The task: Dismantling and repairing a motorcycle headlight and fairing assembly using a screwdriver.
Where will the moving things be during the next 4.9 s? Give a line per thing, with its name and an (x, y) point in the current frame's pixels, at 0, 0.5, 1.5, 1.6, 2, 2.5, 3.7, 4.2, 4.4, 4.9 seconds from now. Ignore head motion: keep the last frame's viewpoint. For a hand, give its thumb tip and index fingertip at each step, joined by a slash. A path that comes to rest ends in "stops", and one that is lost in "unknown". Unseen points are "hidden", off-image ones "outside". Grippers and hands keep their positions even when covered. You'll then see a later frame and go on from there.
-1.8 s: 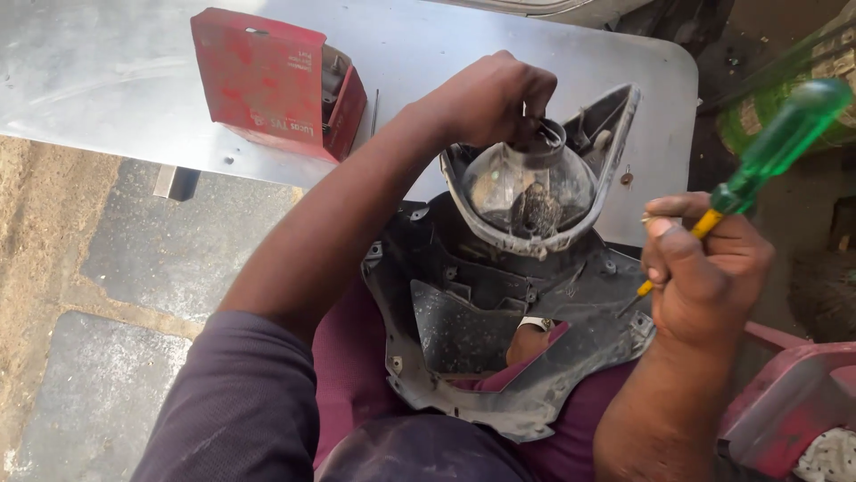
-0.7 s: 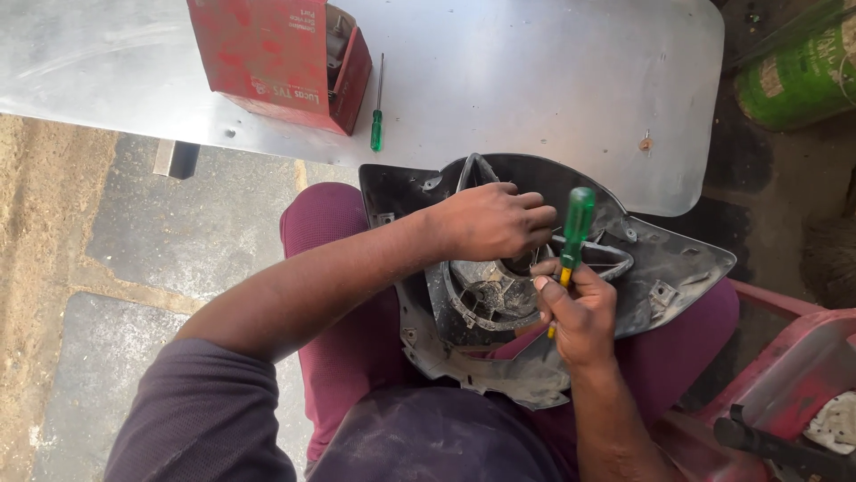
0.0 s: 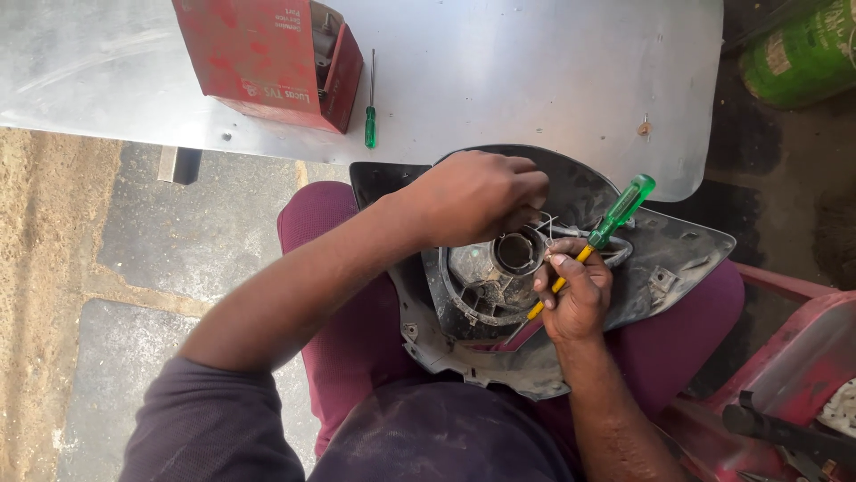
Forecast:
large green and yellow screwdriver: (586, 253) (585, 242) (576, 235) (573, 232) (576, 232) (576, 229) (544, 223) (529, 232) (526, 230) (513, 240)
grey headlight housing: (502, 265) (499, 256) (500, 244) (497, 246) (500, 249) (503, 250) (504, 254) (500, 259) (498, 261) (492, 266)
bent wire spring clip: (540, 222) (499, 223) (478, 251) (495, 238) (510, 230) (519, 229) (505, 238) (497, 238) stops
left hand: (524, 221)/(528, 206) (474, 216)/(489, 195) (462, 243)/(469, 237) (466, 234)/(473, 220) (486, 216)/(493, 212) (491, 221)/(499, 204) (493, 220)/(495, 209) (485, 232)/(485, 208) (485, 235)/(481, 207) (480, 241)/(484, 210)
right hand: (562, 258)/(557, 250) (559, 249)/(555, 241) (546, 238)/(543, 228) (545, 237)/(542, 227) (547, 236)/(543, 226) (545, 232)/(540, 222) (516, 219)/(523, 204) (510, 221)/(515, 208) (510, 222)/(513, 209) (508, 234)/(500, 215)

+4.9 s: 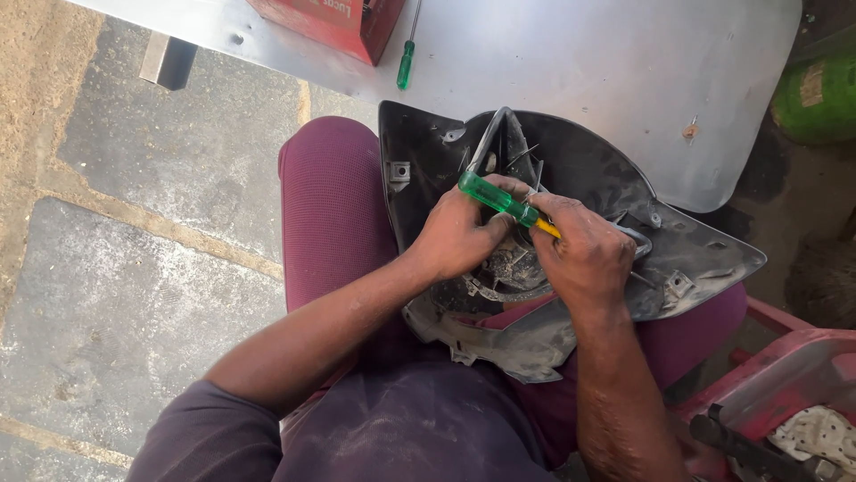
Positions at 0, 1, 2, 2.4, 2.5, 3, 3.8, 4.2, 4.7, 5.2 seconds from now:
large green and yellow screwdriver: (543, 225) (761, 162) (714, 121) (696, 127) (696, 129) (682, 118) (676, 150) (678, 113) (667, 123) (680, 126)
grey headlight housing: (515, 248) (529, 241) (531, 242) (536, 249) (536, 249) (536, 249) (541, 240) stops
bent wire spring clip: (531, 221) (539, 228) (542, 231) (556, 235) stops
left hand: (506, 219)/(517, 187) (511, 224)/(523, 198) (511, 226)/(526, 198) (576, 214)/(566, 175) (586, 209)/(571, 177) (569, 206)/(566, 187) (528, 271)/(534, 202) stops
right hand: (538, 218)/(536, 195) (726, 165)/(813, 120) (658, 146)/(725, 95) (637, 158)/(704, 103) (634, 158)/(707, 105) (614, 167)/(636, 124) (601, 177)/(636, 146) (596, 163)/(617, 137) stops

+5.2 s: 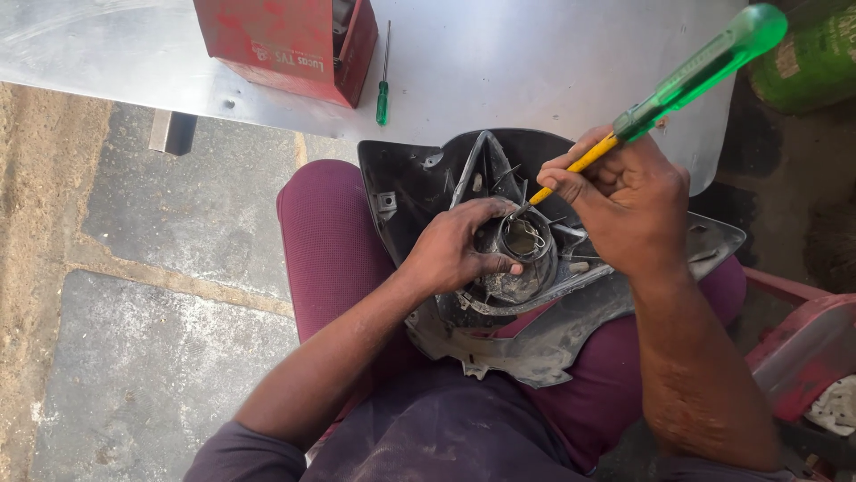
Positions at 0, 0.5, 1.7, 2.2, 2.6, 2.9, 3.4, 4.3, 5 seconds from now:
large green and yellow screwdriver: (626, 129) (623, 135) (642, 125) (631, 145) (626, 168) (618, 157) (620, 161) (598, 166) (589, 164)
left hand: (518, 276)/(512, 210) (517, 277)/(511, 213) (517, 277)/(517, 204) (518, 281)/(516, 208) (524, 284)/(516, 212) stops
right hand: (552, 173)/(567, 150) (557, 175)/(567, 147) (641, 124)/outside (684, 89)/(698, 47) (720, 122)/(722, 88) (735, 104)/(722, 49) (709, 102)/(715, 74) (729, 76)/(663, 104) (722, 45)/(690, 118)

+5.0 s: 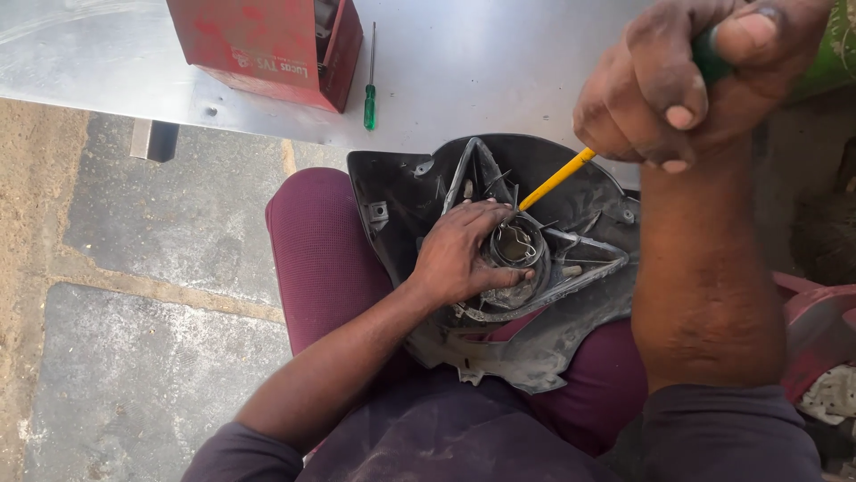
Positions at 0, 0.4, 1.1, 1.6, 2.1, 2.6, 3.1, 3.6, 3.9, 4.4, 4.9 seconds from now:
large green and yellow screwdriver: (590, 153) (582, 156) (561, 162) (629, 222) (600, 298) (580, 288) (596, 296) (599, 290) (589, 293) (574, 282) (727, 334)
grey headlight housing: (515, 254) (515, 256) (513, 257) (519, 255) (512, 235) (510, 231) (508, 231) (513, 235) (509, 234) (509, 230) (513, 242)
right hand: (721, 29)/(689, 104) (701, 80)/(680, 107) (694, 26)/(618, 111) (782, 86)/(708, 165) (559, 275)/(553, 247) (543, 260)/(548, 241) (554, 258)/(571, 243) (562, 253)/(572, 239) (550, 267)/(553, 246) (540, 266)/(541, 247) (667, 283)/(683, 270)

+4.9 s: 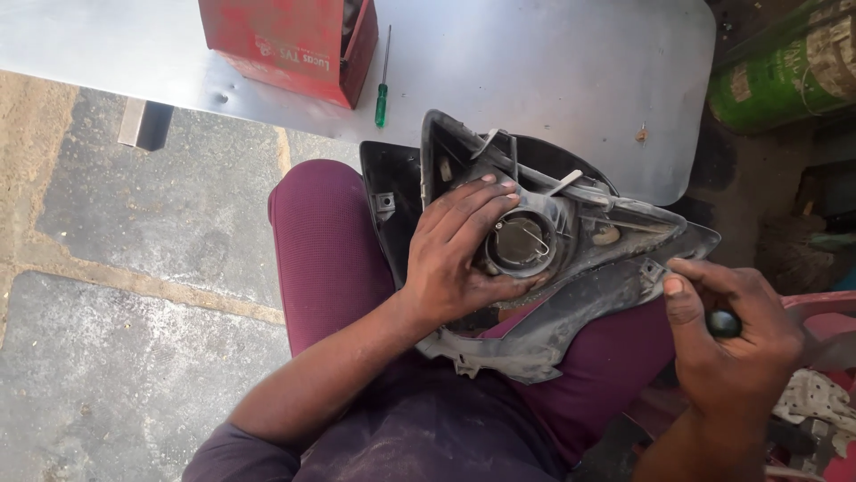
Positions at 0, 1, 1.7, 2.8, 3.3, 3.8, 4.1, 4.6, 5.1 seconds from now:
large green and yellow screwdriver: (722, 323) (739, 313) (698, 289) hidden (508, 364) (515, 415) (524, 440) (517, 404) (517, 404)
grey headlight housing: (524, 230) (504, 282) (511, 279) (569, 178) (552, 190) (552, 192) (555, 198) (551, 198) (556, 188)
black motorcycle fairing: (526, 254) (526, 254) (539, 225) (576, 94) (568, 108) (568, 113) (574, 118) (584, 118) (576, 117)
bent wire spring clip: (532, 245) (489, 285) (495, 277) (568, 133) (562, 155) (561, 161) (562, 170) (557, 178) (567, 180)
left hand: (537, 274)/(513, 197) (520, 316)/(489, 253) (523, 313)/(489, 250) (410, 98)/(422, 86) (426, 117)/(425, 93) (437, 115)/(437, 90) (445, 120)/(442, 87) (444, 122)/(437, 83) (452, 125)/(444, 88)
right hand: (668, 275)/(683, 263) (703, 275)/(718, 270) (678, 257)/(707, 243) unknown

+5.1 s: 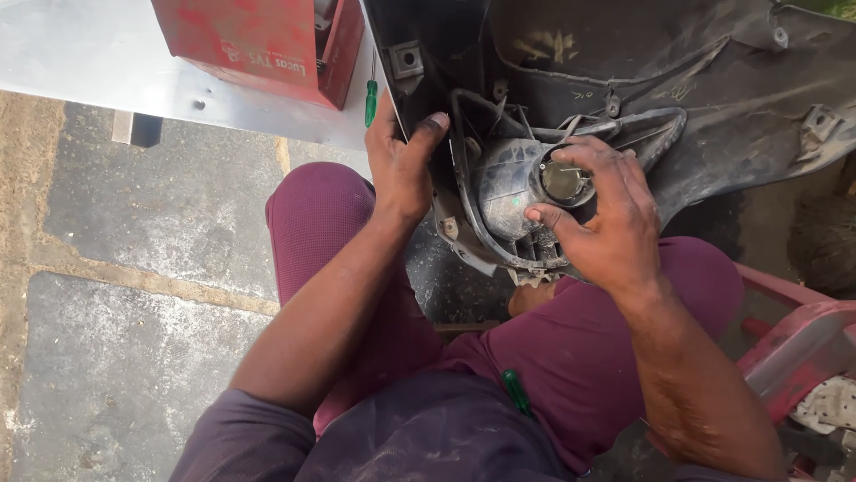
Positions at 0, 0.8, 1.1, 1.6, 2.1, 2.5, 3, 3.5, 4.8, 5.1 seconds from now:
grey headlight housing: (551, 185) (534, 193) (522, 202) (533, 214) (526, 243) (510, 261) (492, 257) (481, 248) (555, 263) (560, 160)
black motorcycle fairing: (575, 104) (584, 117) (578, 124) (591, 137) (606, 189) (579, 214) (578, 234) (570, 220) (572, 182) (561, 107)
bent wire spring clip: (570, 171) (545, 192) hidden hidden hidden hidden hidden hidden (562, 254) (564, 132)
left hand: (437, 121)/(429, 81) (431, 123)/(424, 86) (428, 133)/(422, 94) (433, 152)/(429, 124) (452, 174)/(451, 133) (429, 253)/(408, 200) (433, 281)/(412, 223) (438, 284)/(411, 223) (420, 165)/(416, 128) (451, 97)/(394, 30)
right hand: (526, 215)/(561, 155) (507, 236)/(545, 152) (504, 246)/(530, 184) (505, 256)/(548, 193) (494, 286)/(540, 233) (485, 308)/(523, 250) (482, 249)/(502, 226) (479, 234)/(500, 206) (701, 319)/(715, 241) (758, 140)/(697, 110)

